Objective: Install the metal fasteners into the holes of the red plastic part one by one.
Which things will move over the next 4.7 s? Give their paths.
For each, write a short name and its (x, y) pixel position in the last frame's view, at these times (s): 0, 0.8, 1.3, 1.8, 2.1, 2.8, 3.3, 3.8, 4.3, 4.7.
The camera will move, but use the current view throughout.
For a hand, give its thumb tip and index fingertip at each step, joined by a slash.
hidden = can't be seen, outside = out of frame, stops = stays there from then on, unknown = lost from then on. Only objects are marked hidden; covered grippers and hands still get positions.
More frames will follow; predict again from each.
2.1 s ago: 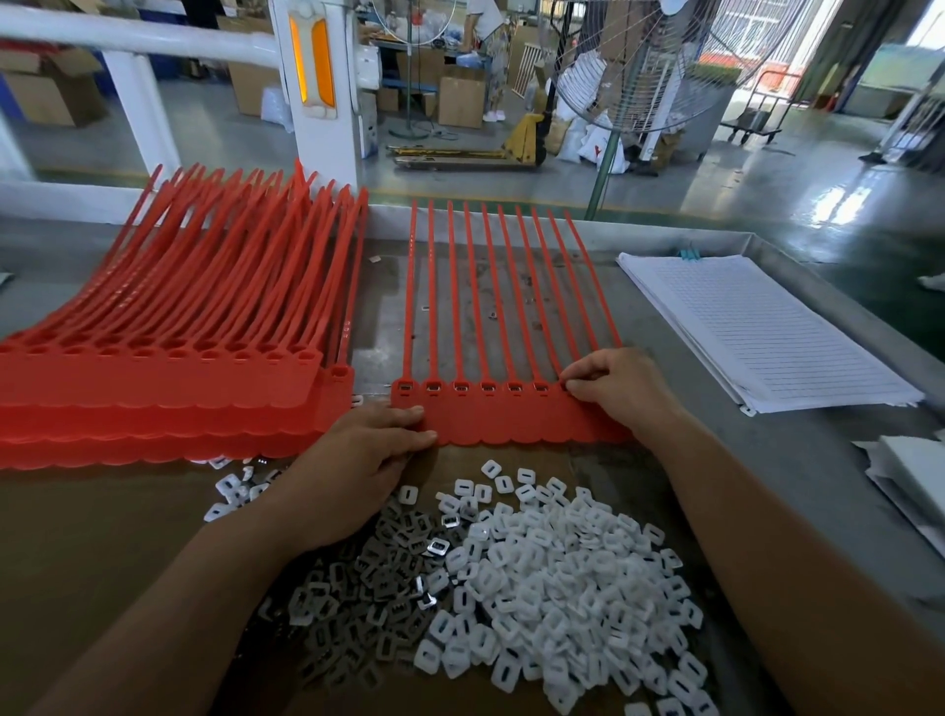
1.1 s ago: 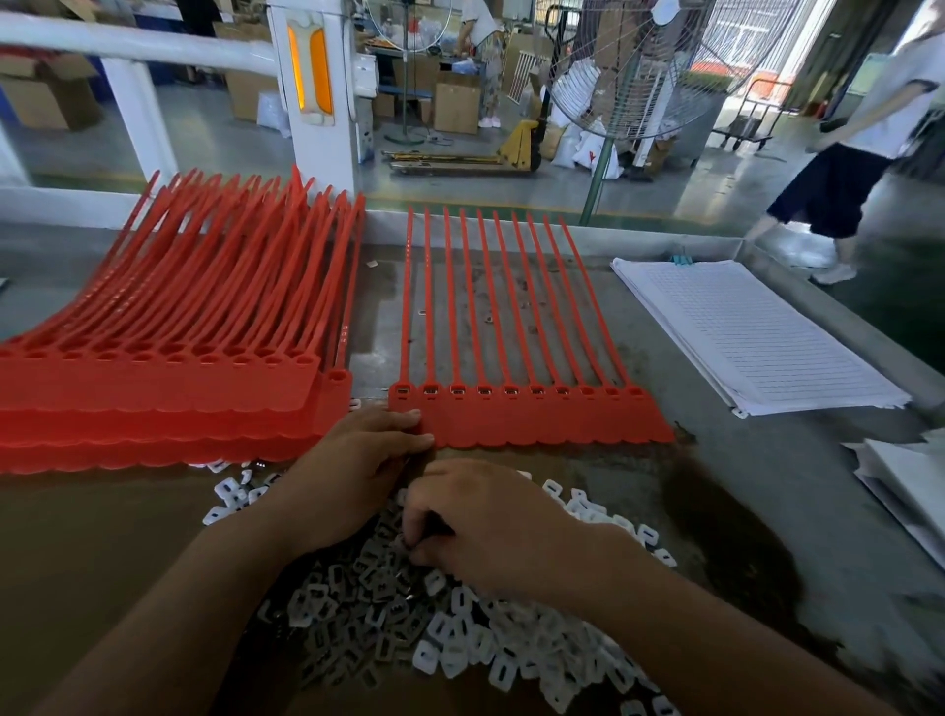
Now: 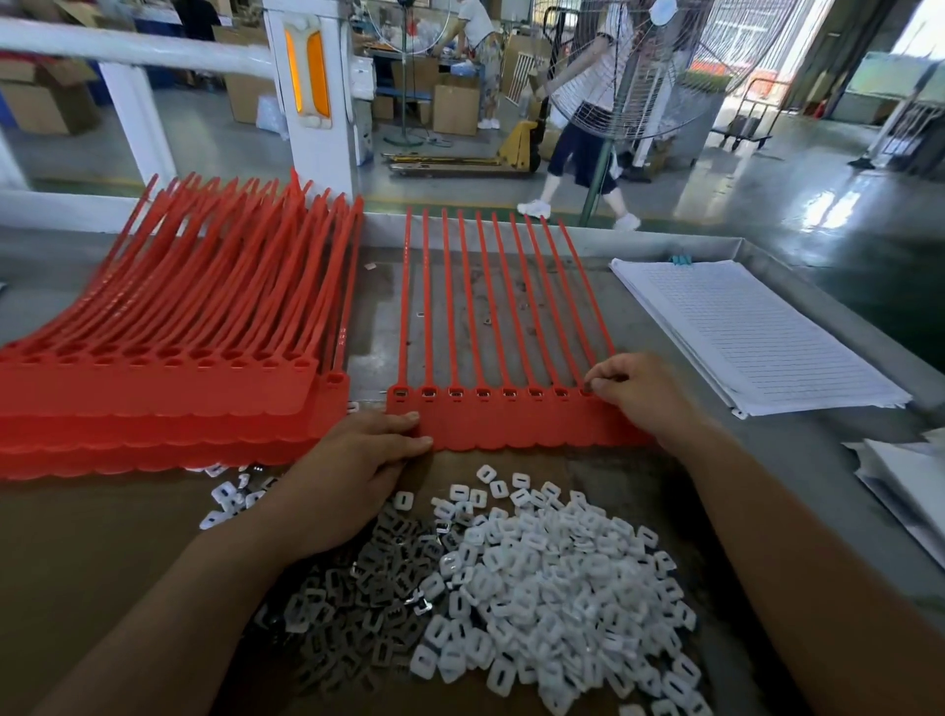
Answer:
small metal fastener: hidden hidden hidden hidden hidden (459, 460) (599, 378) (607, 388) stops
right hand: (589, 379)/(577, 382) (585, 384)/(578, 380) (578, 373)/(574, 365) (399, 546)/(388, 512) (407, 537)/(398, 530) (454, 455)/(454, 469) (603, 379)/(598, 369) (614, 388)/(602, 389) (607, 390)/(600, 378) (575, 374)/(568, 367)

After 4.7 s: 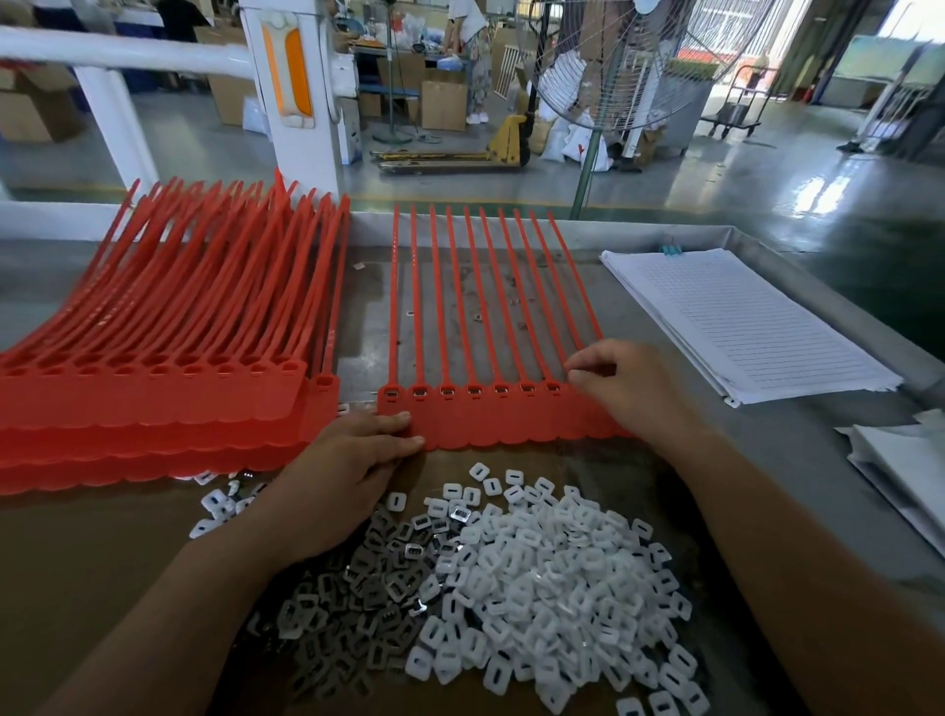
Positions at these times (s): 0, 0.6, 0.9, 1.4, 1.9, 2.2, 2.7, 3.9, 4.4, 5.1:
small metal fastener: hidden hidden hidden hidden (452, 463) (582, 376) (629, 382) stops
right hand: (566, 369)/(559, 362) (391, 538)/(383, 519) (383, 552)/(384, 527) (389, 547)/(396, 542) (446, 465)/(444, 472) (582, 378)/(573, 384) (630, 375)/(623, 383) (632, 379)/(615, 373) (638, 377)/(612, 372) (644, 382)/(619, 371)

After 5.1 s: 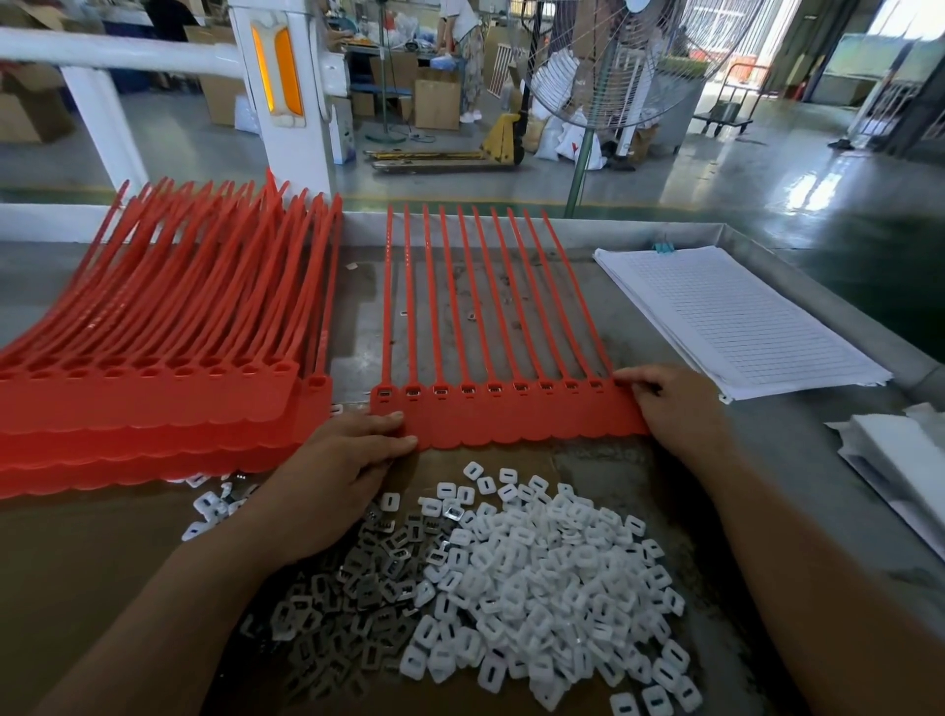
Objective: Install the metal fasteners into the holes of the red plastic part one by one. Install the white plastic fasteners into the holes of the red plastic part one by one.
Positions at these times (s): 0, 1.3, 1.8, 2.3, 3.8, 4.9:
white plastic fastener: (486, 484) (479, 482) (475, 484) (461, 427) (385, 391) (382, 392)
right hand: (636, 380)/(611, 369) (467, 486)/(452, 472) (467, 493)/(466, 483) (451, 416)/(449, 422) (383, 377)/(384, 388) (385, 378)/(377, 373)

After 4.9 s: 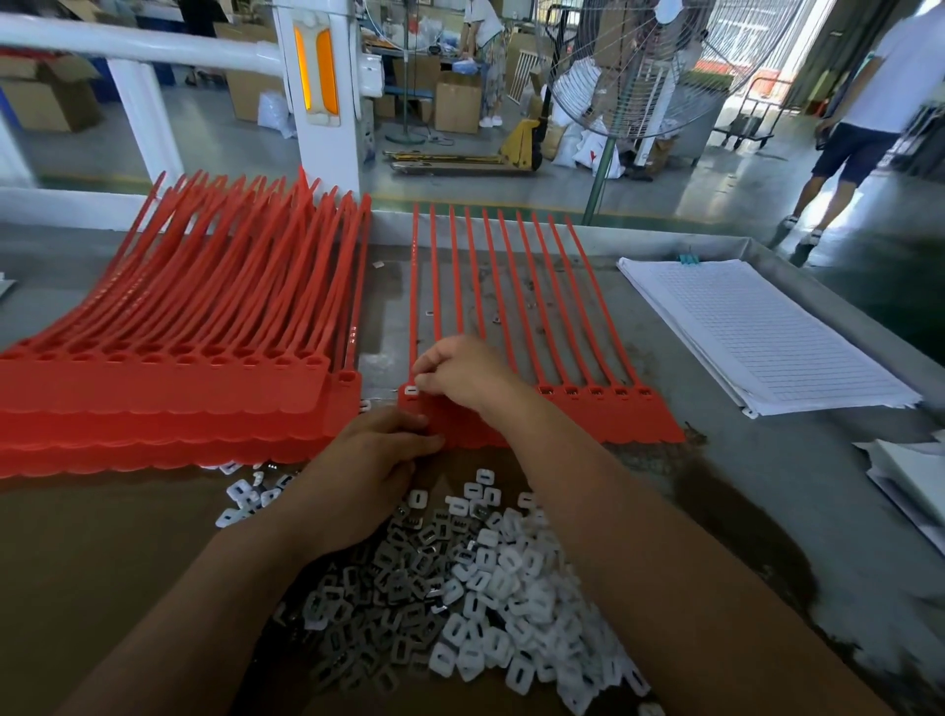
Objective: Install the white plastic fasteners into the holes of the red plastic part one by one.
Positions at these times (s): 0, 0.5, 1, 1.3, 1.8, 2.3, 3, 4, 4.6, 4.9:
white plastic fastener: (416, 499) (418, 498) (425, 469) (456, 392) (438, 388) stops
white plastic fastener: (484, 477) (484, 477) (484, 477) (484, 477) (484, 477) (484, 477) (484, 477) (479, 470) (477, 388) (464, 387)
left hand: (414, 442)/(452, 416) (407, 446)/(446, 445) (416, 447)/(453, 447) (411, 439)/(450, 420) (414, 434)/(447, 413) (413, 436)/(451, 414) (410, 439)/(448, 418) stops
right hand: (416, 376)/(407, 370) (411, 491)/(397, 475) (421, 469)/(413, 461) (454, 380)/(444, 385) (434, 377)/(431, 383) (433, 379)/(440, 365) (433, 380)/(440, 378) (477, 459)/(460, 460) (476, 374)/(463, 375) (461, 374)/(453, 380)

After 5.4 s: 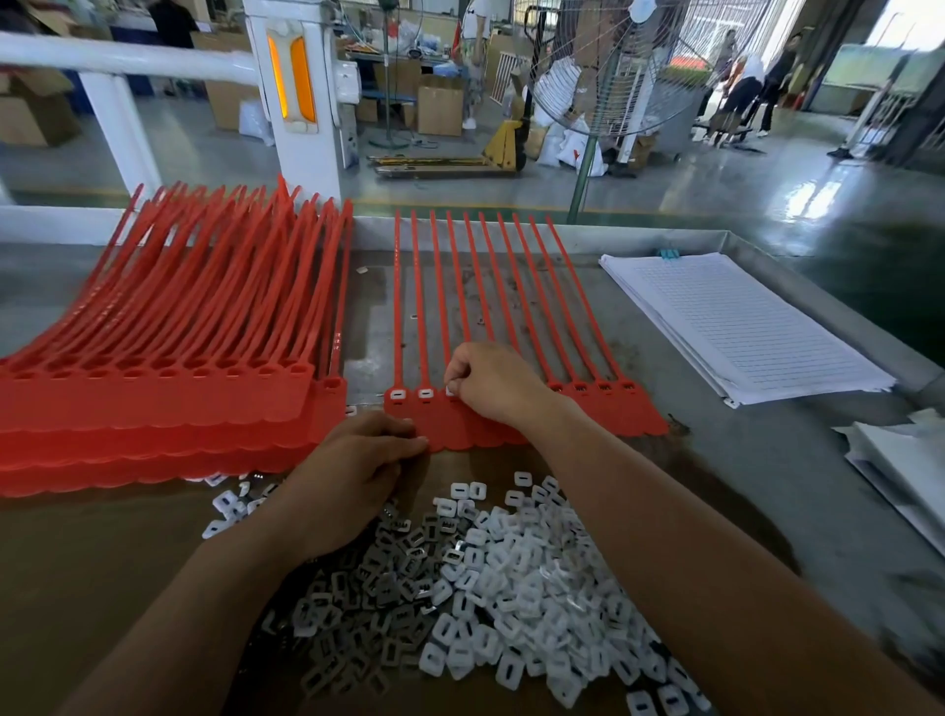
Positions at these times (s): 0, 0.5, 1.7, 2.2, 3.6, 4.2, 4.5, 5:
white plastic fastener: (523, 478) (523, 478) (523, 478) (523, 478) (505, 424) (480, 390) stops
right hand: (447, 380)/(444, 384) (444, 386)/(443, 377) (455, 385)/(456, 374) (449, 370)/(452, 363) (497, 429)/(498, 425) (474, 383)/(465, 379) (470, 383)/(463, 382) (460, 363)/(474, 351)

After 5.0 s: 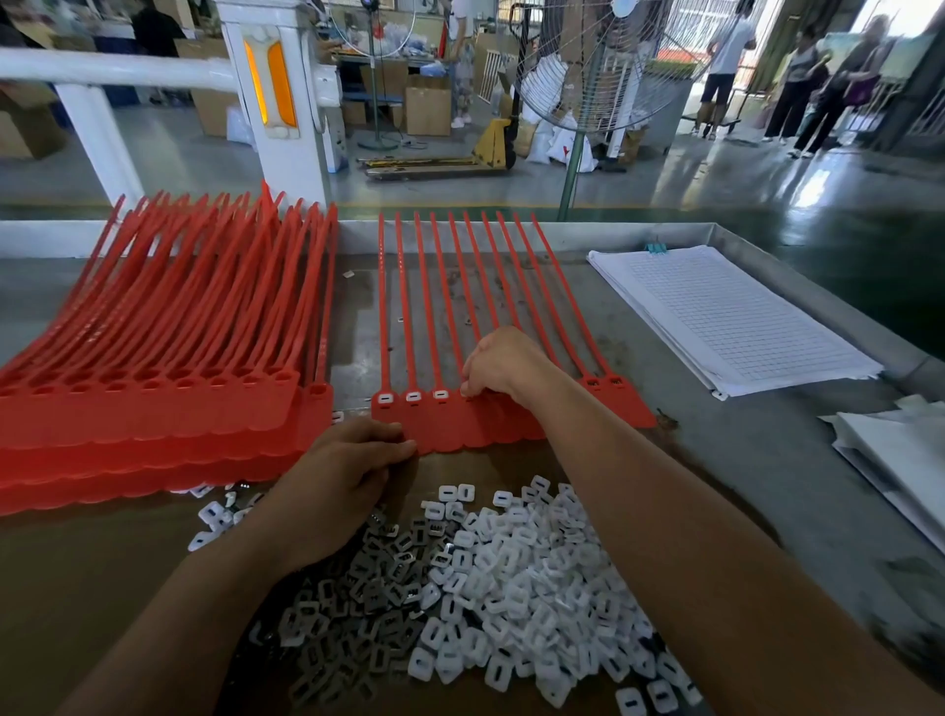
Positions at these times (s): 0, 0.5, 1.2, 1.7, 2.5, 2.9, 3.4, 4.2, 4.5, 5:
white plastic fastener: (539, 484) (539, 484) (535, 483) (527, 428) (494, 390) stops
white plastic fastener: (502, 499) (502, 499) (502, 499) (502, 499) (502, 499) (502, 499) (502, 499) (500, 503) (494, 501) (521, 401)
right hand: (445, 367)/(460, 354) (482, 373)/(472, 374) (523, 481)/(523, 474) (511, 438)/(519, 423) (487, 379)/(481, 374) (485, 385)/(479, 373) (485, 384)/(492, 371) (485, 492)/(492, 486) (485, 498)/(492, 501) (510, 400)/(501, 394)

